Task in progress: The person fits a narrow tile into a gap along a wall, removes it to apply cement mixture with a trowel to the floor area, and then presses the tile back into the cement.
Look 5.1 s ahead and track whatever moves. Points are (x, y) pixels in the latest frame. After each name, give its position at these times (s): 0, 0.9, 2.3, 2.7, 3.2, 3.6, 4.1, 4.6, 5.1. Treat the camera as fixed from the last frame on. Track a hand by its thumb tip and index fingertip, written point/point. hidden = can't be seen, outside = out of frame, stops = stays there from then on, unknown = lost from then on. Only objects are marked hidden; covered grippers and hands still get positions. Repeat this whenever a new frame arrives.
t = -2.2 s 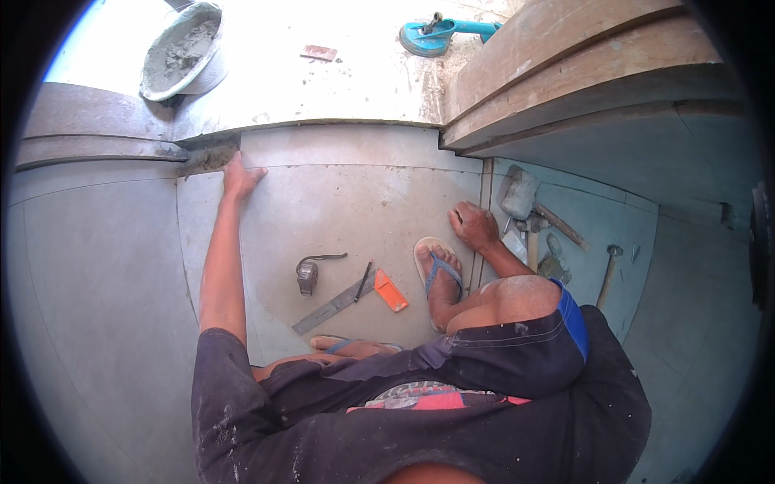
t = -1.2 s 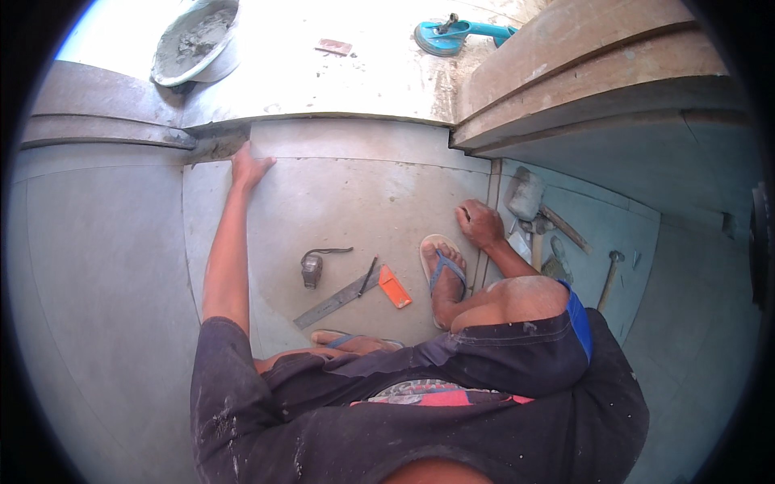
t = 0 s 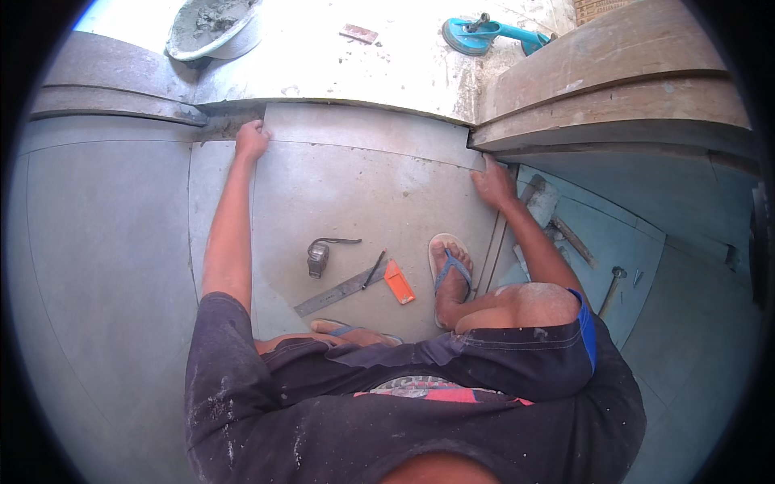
narrow notched tile: (373, 129) (368, 128) (371, 129) (370, 129) (355, 144) (325, 192) (307, 215) (297, 221) (290, 214)
left hand: (267, 132)/(260, 122) (260, 130)/(264, 124) (263, 136)/(262, 126) (263, 129)/(263, 124) (242, 148)/(245, 140) (217, 221)/(216, 211) (220, 250)/(215, 242) (220, 251)/(215, 244) (209, 251)/(202, 245)
right hand: (474, 172)/(486, 155) (479, 169)/(487, 153) (478, 170)/(487, 155) (478, 169)/(487, 155) (469, 181)/(478, 167) (445, 199)/(451, 181) (428, 207)/(432, 188) (378, 198)/(375, 176) (343, 200)/(348, 191)

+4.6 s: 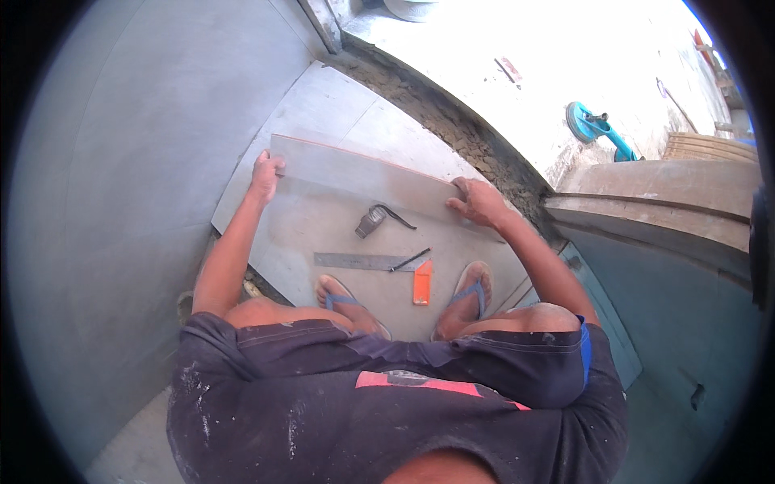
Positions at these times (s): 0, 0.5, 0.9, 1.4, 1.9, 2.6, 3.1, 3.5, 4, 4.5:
narrow notched tile: (373, 179) (372, 170) (349, 171) (316, 169) (314, 176) (323, 180) stops
wooden-handled trowel: (247, 283) (247, 283) (247, 283) (247, 283) (247, 283) (241, 268) (227, 269) (253, 208) (423, 4) outside
left hand: (282, 162)/(280, 154) (268, 157)/(265, 148) (252, 188)/(241, 182) (231, 260)/(226, 256) (263, 307)/(251, 306) (274, 291)/(264, 293) (252, 298)/(247, 301) (280, 256)/(263, 250) (356, 56)/(334, 27) unknown
right hand: (452, 203)/(459, 185) (429, 185)/(437, 181) (396, 174)/(401, 169) (365, 159)/(366, 154) (367, 169)/(366, 163) (382, 186)/(370, 176) (372, 191)/(367, 182) (322, 207)/(329, 197) (415, 60)/(420, 54) outside

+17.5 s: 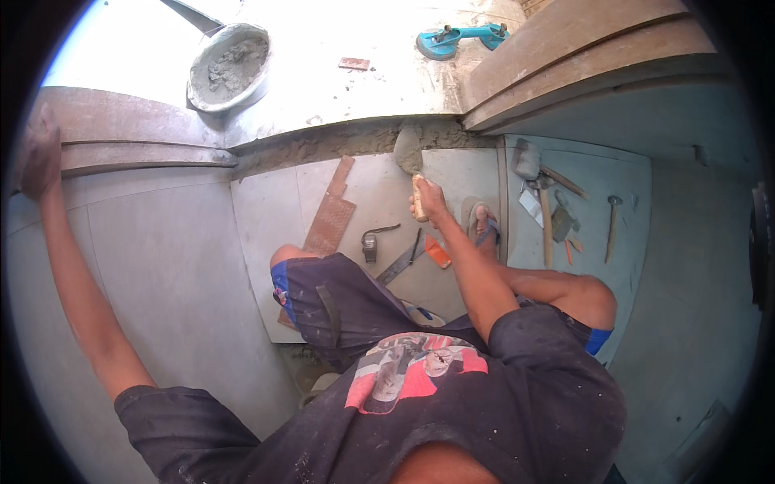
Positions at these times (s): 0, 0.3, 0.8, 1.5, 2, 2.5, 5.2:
wooden-handled trowel: (413, 169) (418, 167) (385, 104) (250, 69) (246, 67) (241, 61) (236, 82)
right hand: (420, 178)/(415, 183) (421, 178)/(423, 185) (407, 133)/(412, 124) (260, 65)/(267, 65) (257, 66)/(269, 61) (257, 58)/(255, 57) (245, 88)/(251, 89)

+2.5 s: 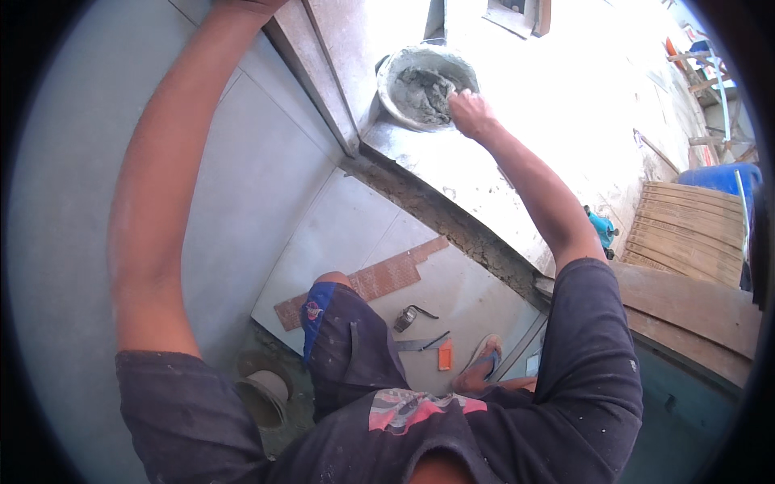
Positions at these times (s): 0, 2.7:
wooden-handled trowel: (446, 94) (430, 108)
right hand: (460, 107)/(457, 103) (432, 120)/(435, 127)

